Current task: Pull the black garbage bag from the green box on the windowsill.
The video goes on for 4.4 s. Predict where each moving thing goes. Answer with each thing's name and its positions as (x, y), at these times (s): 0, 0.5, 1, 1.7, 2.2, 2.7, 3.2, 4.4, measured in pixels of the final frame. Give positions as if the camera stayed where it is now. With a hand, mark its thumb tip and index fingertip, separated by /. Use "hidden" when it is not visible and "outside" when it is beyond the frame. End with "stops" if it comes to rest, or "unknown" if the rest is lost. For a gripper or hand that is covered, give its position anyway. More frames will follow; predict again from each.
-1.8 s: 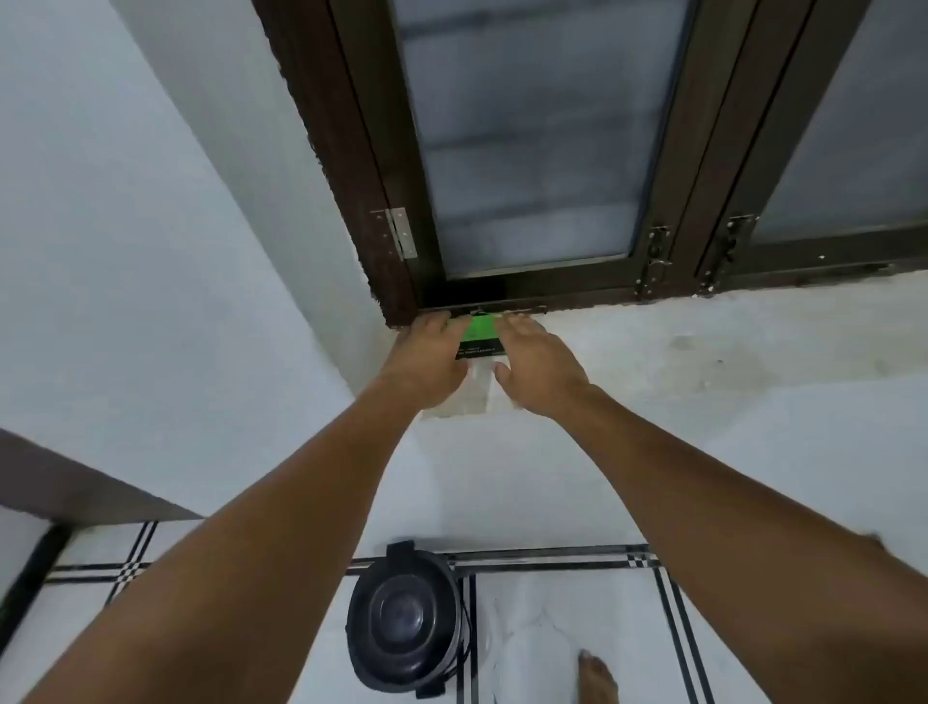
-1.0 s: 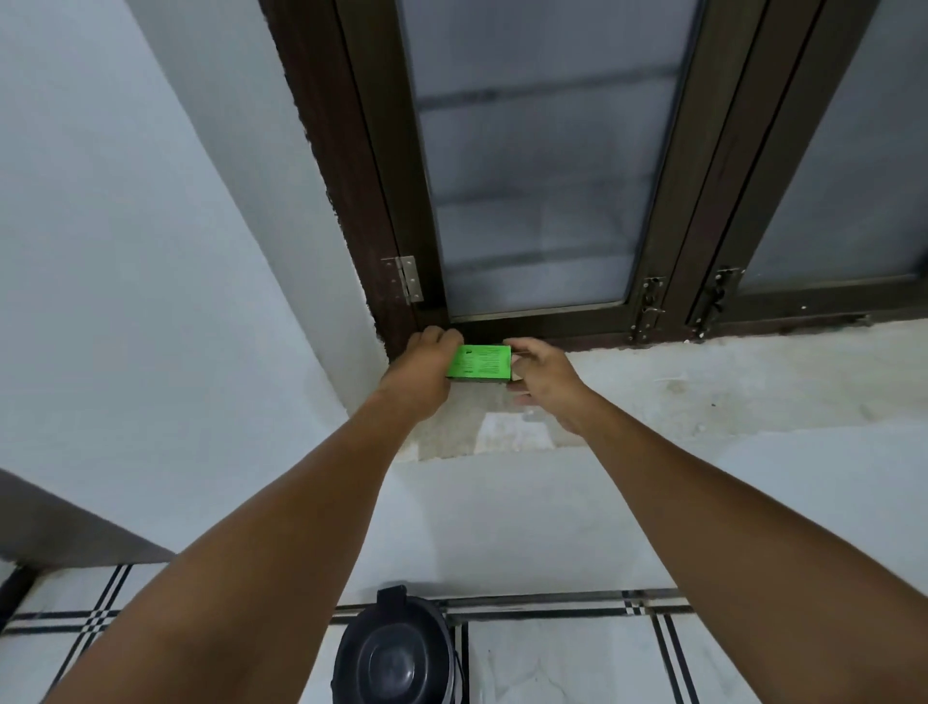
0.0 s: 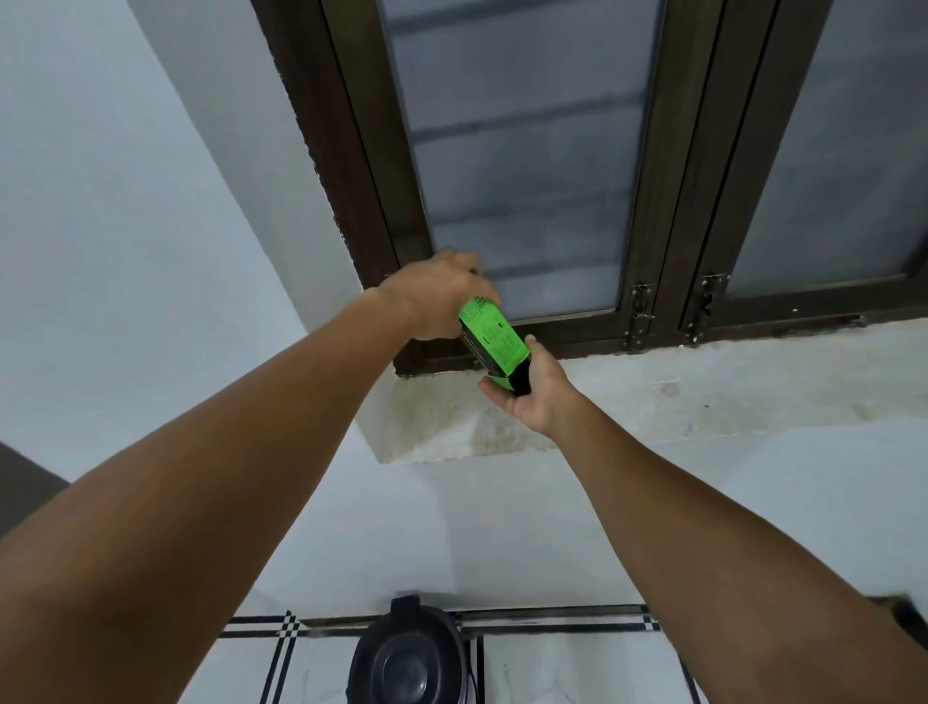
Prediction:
green and black box: (492, 338) (491, 318) (464, 351) (457, 373) stops
roll of black garbage bags: (521, 379) (536, 364) (543, 373) (515, 347) (466, 351) (444, 382) (429, 385) (428, 363)
left hand: (460, 324)/(497, 297) (467, 328)/(466, 284) (431, 387)/(440, 353) (464, 326)/(462, 349) (471, 321)/(471, 337) (466, 338)/(473, 350) (451, 351)/(451, 361) (452, 347)/(450, 347)
right hand: (521, 338)/(496, 354) (532, 328)/(521, 348) (580, 320)/(570, 363) (537, 325)/(553, 342) (483, 332)/(475, 340) (493, 318)/(479, 339) (493, 337)/(494, 340) (479, 332)/(490, 358)

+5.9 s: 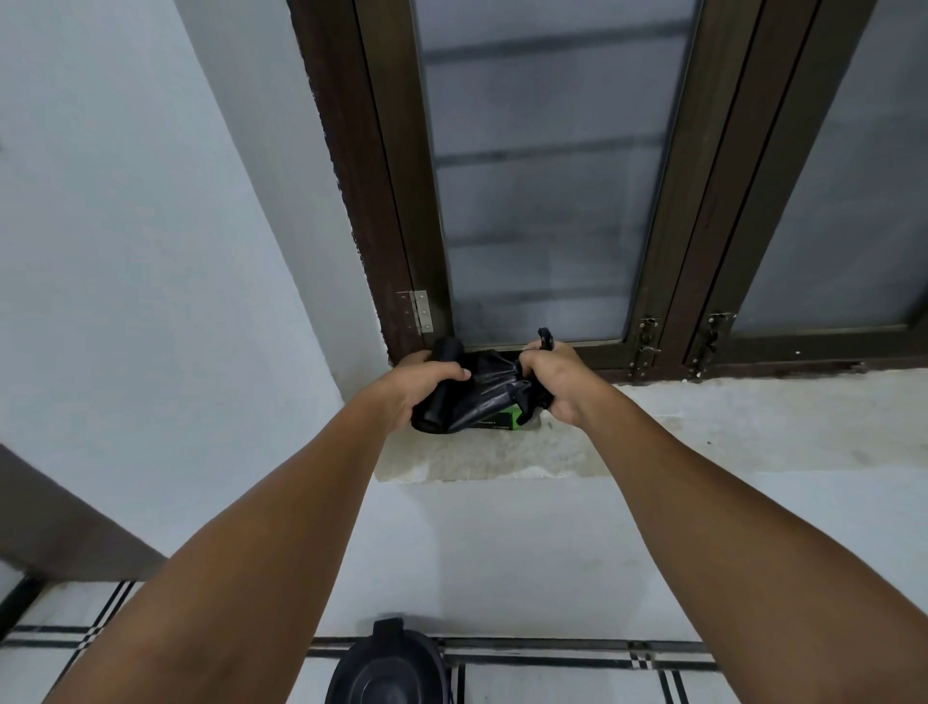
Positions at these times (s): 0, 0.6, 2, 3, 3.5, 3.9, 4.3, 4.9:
roll of black garbage bags: (438, 389) (436, 385) (476, 376) (466, 374) (466, 371) (464, 369) (438, 372) (472, 381)
black garbage bag: (497, 389) (498, 393) (503, 373) (526, 403) (508, 404) (502, 398) (534, 368) (556, 398)
left hand: (474, 372)/(456, 364) (464, 365)/(462, 369) (489, 336)/(510, 353) (488, 339)/(478, 355) (483, 334)/(474, 351) (482, 327)/(486, 351) (444, 335)/(447, 350) (493, 354)/(481, 367)
right hand: (526, 373)/(522, 359) (494, 371)/(498, 372) (502, 344)/(503, 349) (490, 368)/(491, 385) (490, 356)/(479, 366) (493, 353)/(484, 362) (534, 321)/(524, 341) (553, 392)/(563, 379)

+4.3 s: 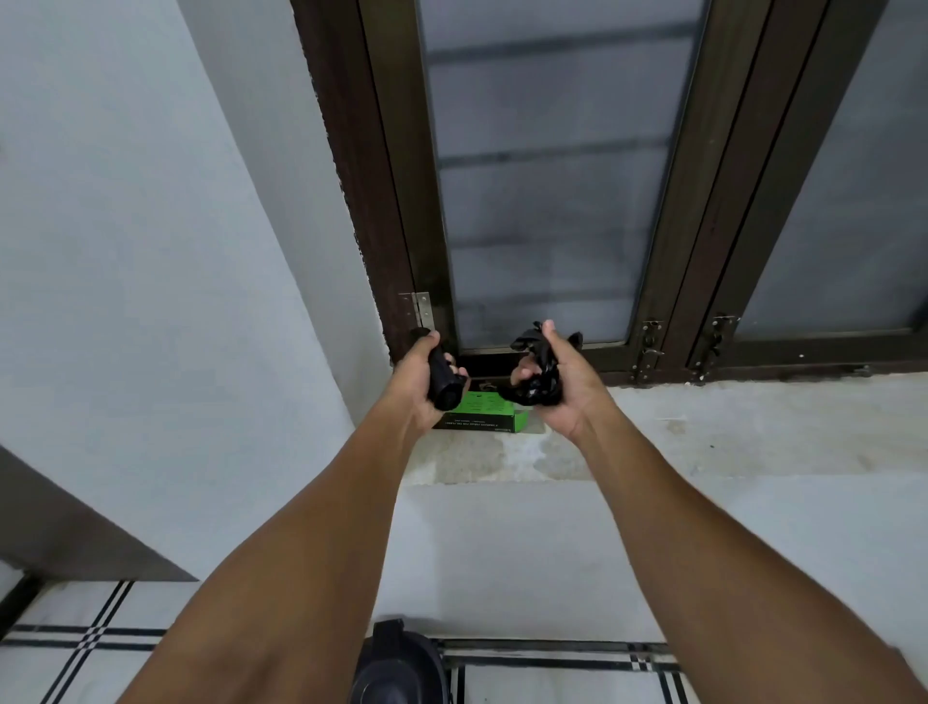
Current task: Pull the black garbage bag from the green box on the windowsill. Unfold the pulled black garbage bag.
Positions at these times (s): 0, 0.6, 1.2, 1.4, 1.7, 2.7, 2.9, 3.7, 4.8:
green and black box: (480, 412) (480, 412) (480, 412) (480, 412) (480, 412) (490, 403) (482, 395) (490, 381) (486, 374)
roll of black garbage bags: (441, 375) (474, 383) (512, 394) (513, 395) (502, 380) (542, 393) (536, 390) hidden hidden
black garbage bag: (538, 372) (559, 401) (578, 409) (576, 409) (637, 406) stops
left hand: (447, 337)/(449, 352) (496, 357)/(484, 369) (532, 373)/(523, 381) (534, 374)/(523, 376) (512, 350)/(501, 355) (463, 430)/(464, 393) (456, 421)/(455, 386) (479, 410)/(462, 381) (479, 400)/(458, 371)
right hand: (537, 324)/(528, 344) (556, 395)/(566, 381) (581, 399)/(609, 355) (582, 368)/(582, 357) (519, 366)/(514, 374) (559, 380)/(562, 381) (560, 373)/(561, 374) (526, 359)/(517, 371) (530, 359)/(532, 361)

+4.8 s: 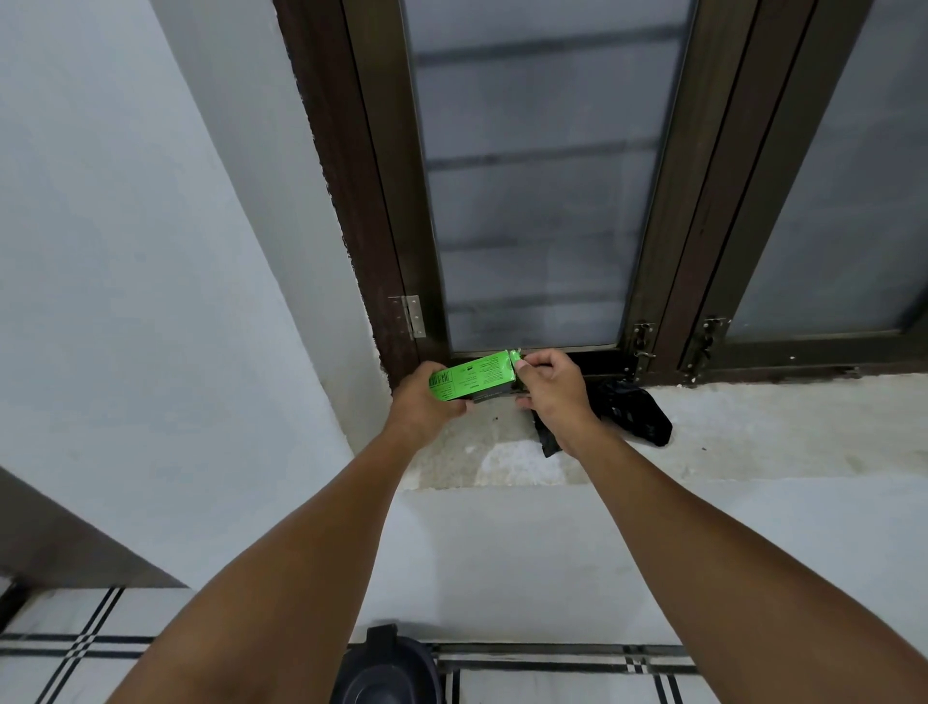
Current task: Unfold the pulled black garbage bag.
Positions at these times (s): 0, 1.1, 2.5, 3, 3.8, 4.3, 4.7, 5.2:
green and black box: (474, 379) (473, 383) (467, 422) stops
black garbage bag: (624, 409) (624, 409) (591, 409) (610, 433) outside outside outside outside
left hand: (470, 404)/(449, 375) (467, 387)/(433, 375) (562, 390)/(565, 393) (573, 416)/(578, 417) (369, 569)/(375, 597) outside (191, 682)/(206, 691) (185, 598)/(180, 614)
right hand: (521, 363)/(522, 364) (527, 382)/(513, 366) (608, 410)/(633, 368) (596, 414)/(602, 410) (406, 611)/(431, 625) outside (199, 700)/outside (251, 650)/(270, 619)

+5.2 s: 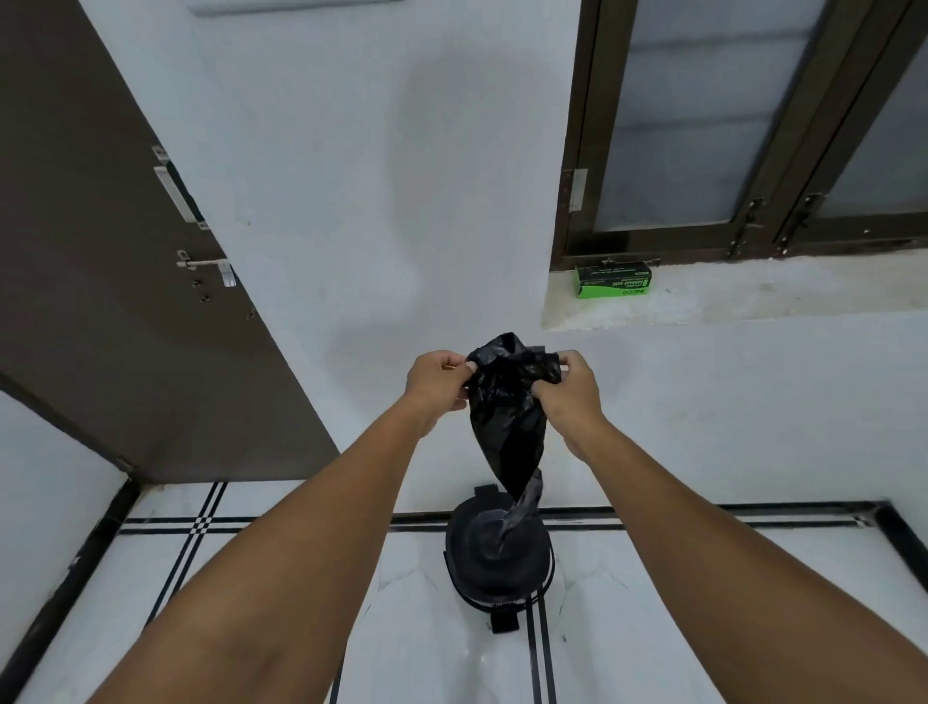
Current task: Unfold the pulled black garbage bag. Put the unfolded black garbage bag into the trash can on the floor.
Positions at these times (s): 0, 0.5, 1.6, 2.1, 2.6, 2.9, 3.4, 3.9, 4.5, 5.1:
black garbage bag: (509, 406) (504, 412) (516, 391) (520, 400) (517, 435) (521, 405) (493, 442) (507, 483) (466, 494) (484, 508)
left hand: (472, 365)/(472, 374) (499, 374)/(506, 383) (483, 368)/(477, 383) (495, 376)/(481, 372) (497, 388)/(493, 395) (443, 392)/(448, 397) (425, 420)/(431, 416) (460, 476)/(435, 477) (415, 443)/(422, 473) (482, 540)/(472, 542)
right hand: (536, 388)/(542, 371) (535, 365)/(537, 362) (545, 365)/(550, 376) (556, 376)/(558, 367) (540, 390)/(541, 383) (598, 387)/(582, 394) (517, 436)/(543, 430) (574, 456)/(561, 440) (506, 501)/(516, 496) (514, 516)/(513, 509)

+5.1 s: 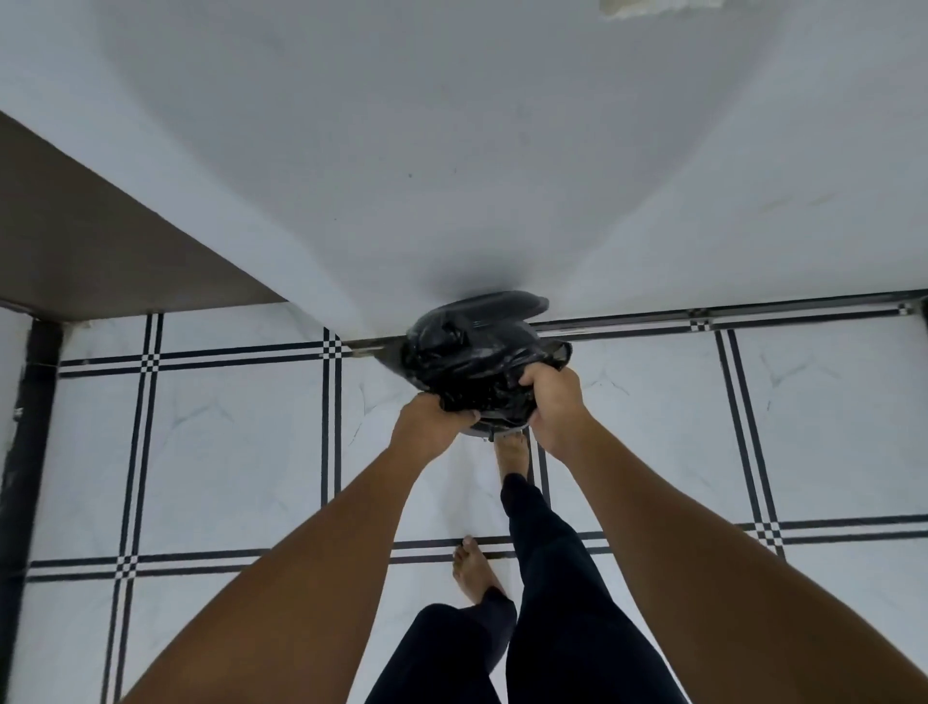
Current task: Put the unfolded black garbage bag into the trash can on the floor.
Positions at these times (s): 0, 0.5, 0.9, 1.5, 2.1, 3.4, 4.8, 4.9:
black garbage bag: (476, 370) (498, 416) (494, 407) (497, 423) (502, 414) (497, 390) (488, 377) (487, 377)
left hand: (475, 413)/(461, 412) (467, 422)/(458, 432) (426, 410)/(423, 409) (422, 442)/(426, 449) (446, 432)/(411, 429) (463, 394)/(443, 376) (436, 328)/(436, 346) (438, 327)/(439, 347)
right hand: (521, 385)/(519, 367) (543, 385)/(537, 382) (562, 393)/(555, 391) (569, 422)/(568, 429) (551, 428)/(559, 426) (517, 353)/(530, 339) (505, 307)/(510, 320) (509, 304)/(514, 319)

